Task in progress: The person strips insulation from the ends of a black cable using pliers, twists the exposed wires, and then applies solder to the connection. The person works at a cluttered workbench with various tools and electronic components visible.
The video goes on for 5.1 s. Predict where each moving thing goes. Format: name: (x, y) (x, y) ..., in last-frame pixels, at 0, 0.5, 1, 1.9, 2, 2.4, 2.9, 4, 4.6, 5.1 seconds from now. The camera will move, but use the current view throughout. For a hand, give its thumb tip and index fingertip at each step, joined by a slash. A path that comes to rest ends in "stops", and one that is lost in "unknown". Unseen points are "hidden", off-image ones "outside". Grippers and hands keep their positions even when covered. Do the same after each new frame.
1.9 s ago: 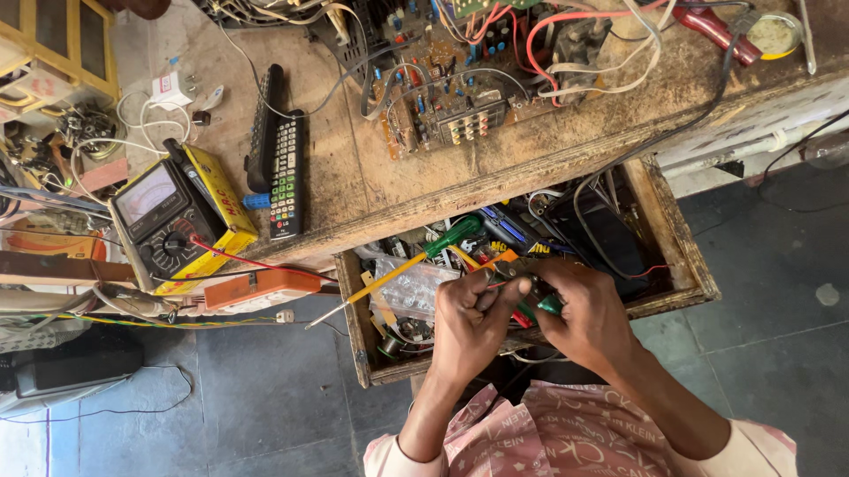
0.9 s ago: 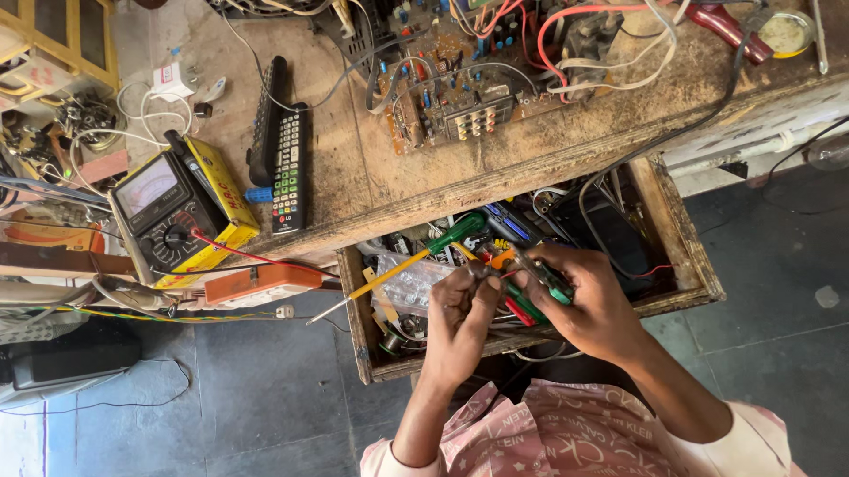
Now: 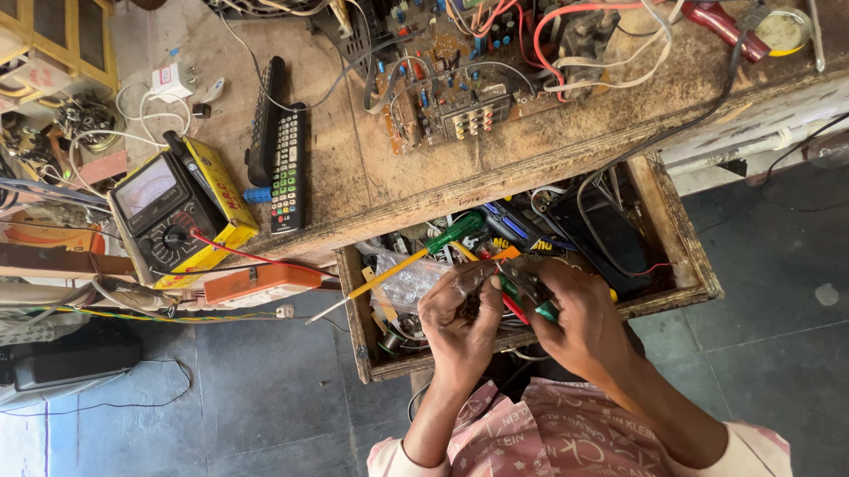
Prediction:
green-handled pliers: (532, 293) (534, 292) (541, 298) (782, 246) (752, 251) (653, 255) (624, 261) (577, 329) (588, 305) (597, 306)
black cable with plug: (650, 143) (650, 143) (650, 143) (650, 143) (650, 143) (650, 143) (643, 146) (566, 154) (564, 156) (557, 156)
black cable with red and white wire ends: (475, 285) (478, 285) (493, 290) (502, 276) (520, 271) (522, 281) (531, 287) (486, 308) (477, 304) (461, 313)
left hand: (494, 279)/(493, 268) (496, 278)/(495, 280) (536, 290)/(506, 317) (513, 275)/(522, 283) (523, 276)/(534, 292) (556, 283)/(554, 283) (569, 289)/(566, 285) (519, 295)/(512, 320) (510, 297)/(505, 328) (506, 294)/(496, 283)
right hand: (530, 299)/(521, 266) (535, 303)/(530, 272) (542, 304)/(530, 278) (745, 253)/(766, 234) (722, 254)/(735, 221) (681, 274)/(664, 234) (671, 272)/(641, 242) (546, 333)/(551, 326) (561, 306)/(565, 303) (566, 301)/(568, 290)

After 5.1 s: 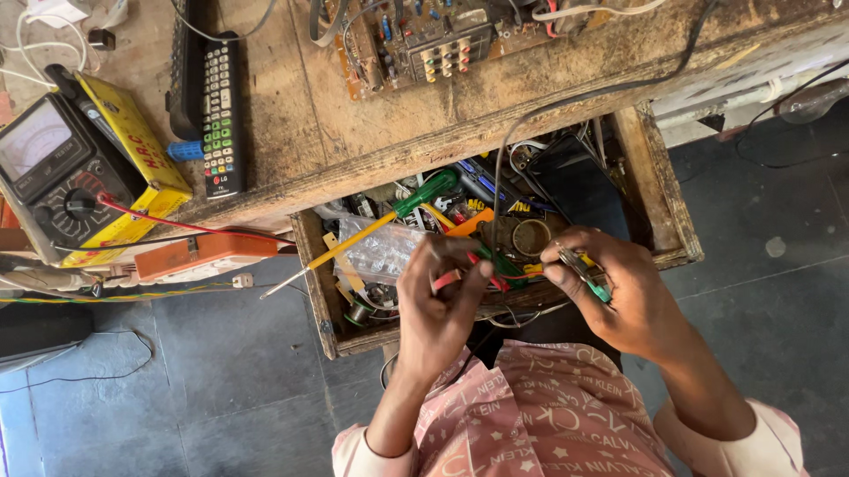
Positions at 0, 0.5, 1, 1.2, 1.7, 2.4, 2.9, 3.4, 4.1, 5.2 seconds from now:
green-handled pliers: (584, 274) (578, 273) (532, 285) (530, 283) (529, 283) (556, 294) (656, 348) (618, 285) (626, 269) (546, 292)
black cable with plug: (550, 105) (531, 125) (530, 129) (527, 125) (524, 127) (564, 116) (588, 110) (568, 120) (542, 125) (540, 121)
black cable with red and white wire ends: (438, 286) (461, 278) (446, 271) (445, 271) (441, 271) (480, 269) (537, 278) (496, 283) (463, 269) (483, 276)
left hand: (486, 265)/(476, 252) (496, 269)/(503, 255) (476, 268)/(487, 249) (476, 269)/(486, 250) (475, 268)/(488, 249) (507, 273)/(530, 260) (571, 289)/(593, 253) (561, 299)/(543, 269) (512, 257)/(513, 265) (515, 261)/(525, 243)
right hand: (551, 270)/(552, 258) (543, 292)/(542, 280) (515, 307)/(509, 290) (516, 308)/(508, 291) (512, 304)/(513, 290) (547, 326)/(553, 321) (606, 340)/(622, 308) (574, 269)/(584, 256) (585, 275)/(581, 263) (522, 306)/(512, 292)

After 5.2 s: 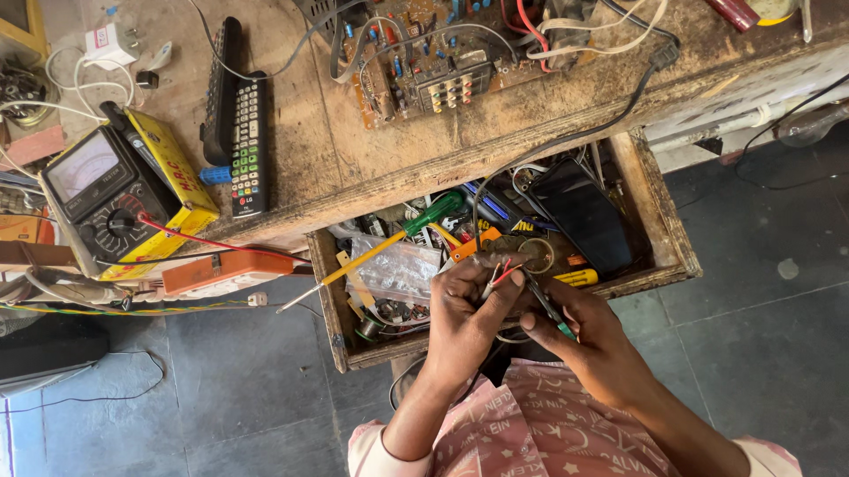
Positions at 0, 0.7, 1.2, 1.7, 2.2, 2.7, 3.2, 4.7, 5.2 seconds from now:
green-handled pliers: (548, 306) (548, 306) (547, 306) (548, 308) (550, 304) (548, 304) (548, 303) (625, 324) (593, 290)
black cable with plug: (537, 147) (540, 153) (544, 155) (543, 155) (542, 157) (545, 159) (545, 160) (581, 160) (543, 157)
black cable with red and white wire ends: (487, 290) (484, 291) (481, 288) (484, 289) (486, 290) (486, 290) (488, 290) (528, 316) (476, 300)
left hand: (517, 276)/(526, 259) (519, 289)/(527, 268) (513, 285)/(528, 271) (517, 287)/(530, 275) (515, 292)/(530, 262) (516, 294)/(532, 261) (517, 293)/(535, 264) (581, 339)/(583, 293) (527, 299)/(526, 301)
right hand: (524, 319)/(515, 307) (527, 321)/(529, 327) (526, 322)/(534, 328) (526, 325)/(531, 328) (526, 321)/(532, 326) (528, 322)/(534, 323) (526, 321)/(527, 322) (585, 321)/(582, 321) (557, 293)/(556, 302)

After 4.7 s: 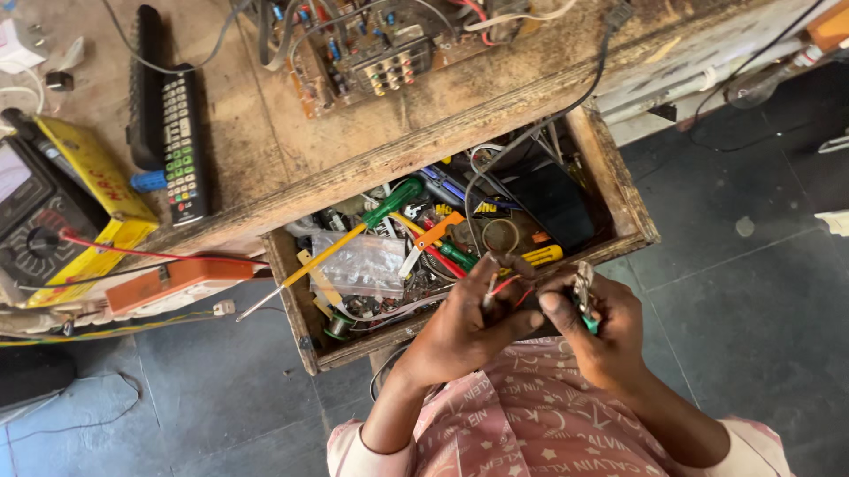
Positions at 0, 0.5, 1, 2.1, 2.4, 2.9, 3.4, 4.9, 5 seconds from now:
green-handled pliers: (585, 297) (552, 266) (514, 301) (508, 306) (507, 307) (506, 308) (508, 306) (526, 249) (525, 247)
black cable with plug: (524, 135) (487, 136) (460, 134) (455, 140) (455, 144) (453, 147) (461, 148) (487, 149) (485, 149)
black cable with red and white wire ends: (487, 301) (436, 290) (429, 295) (429, 300) (430, 302) (431, 301) (434, 298) (432, 296) (427, 294)
left hand: (540, 317)/(539, 271) (486, 283)/(486, 285) (469, 279)/(470, 266) (464, 283)/(473, 268) (465, 284)/(475, 271) stops
right hand: (547, 299)/(545, 298) (517, 274)/(518, 281) (498, 321)/(500, 317) (494, 327)/(488, 319) (492, 325)/(489, 318) (491, 326)/(496, 328) (498, 329)/(505, 329) (495, 264)/(499, 259) (502, 265)/(499, 260)

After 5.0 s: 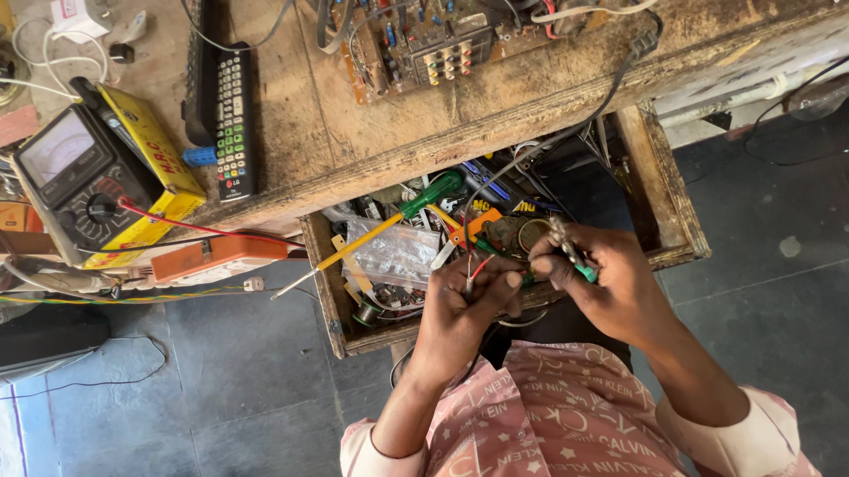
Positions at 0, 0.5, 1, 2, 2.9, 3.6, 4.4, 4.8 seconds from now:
green-handled pliers: (570, 250) (572, 265) (589, 258) (543, 246) (596, 267) (550, 332) (540, 321) (540, 322)
black cable with plug: (541, 147) (539, 148) (526, 150) (517, 142) (515, 140) (511, 140) stops
black cable with red and white wire ends: (468, 288) (458, 281) (464, 282) (458, 287) (457, 285) (457, 308) (476, 322) (473, 319)
left hand: (512, 279)/(519, 276) (504, 274)/(509, 279) (509, 278)/(517, 280) (490, 274)/(492, 277) (489, 273)/(493, 269) (491, 292)/(490, 287) (501, 299)/(497, 294) (499, 299)/(497, 290)
right hand: (544, 266)/(541, 261) (532, 265)/(531, 252) (542, 260)/(541, 239) (507, 266)/(512, 255) (564, 289)/(558, 284) (532, 351)/(534, 344) (531, 343)/(537, 345) (530, 343)/(537, 346)

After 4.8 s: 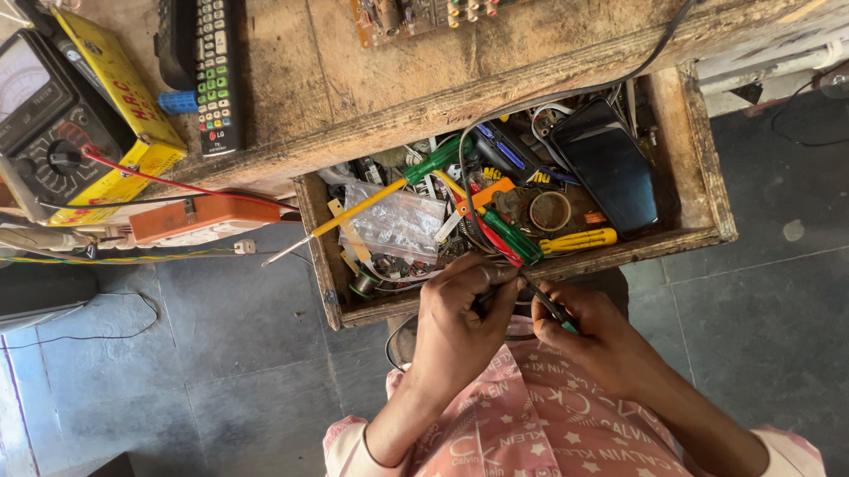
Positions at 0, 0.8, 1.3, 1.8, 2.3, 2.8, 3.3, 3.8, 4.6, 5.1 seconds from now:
green-handled pliers: (550, 305) (541, 318) (540, 316) (541, 322) (555, 314) (561, 287) (583, 283) (606, 290) (529, 294) (532, 294)
black cable with red and white wire ends: (483, 301) (480, 314) (479, 314) (477, 313) (477, 308) (489, 300) (489, 317) (473, 295) (472, 310) (473, 310)
left hand: (513, 281)/(512, 272) (507, 294)/(490, 304) (509, 297)/(500, 295) (505, 298)/(506, 292) (500, 306)/(505, 299) (494, 305)/(502, 297) (494, 320)/(507, 312) (489, 294)/(488, 284) (500, 294)/(497, 280) (502, 294)/(498, 279)
right hand: (539, 326)/(546, 329) (531, 343)/(537, 341) (529, 340)/(535, 338) (532, 346)/(542, 349) (541, 339)/(542, 337) (525, 295)/(523, 292) (545, 292)/(546, 301) (578, 296)/(575, 290) (536, 315)/(533, 271) (540, 307)/(543, 274)

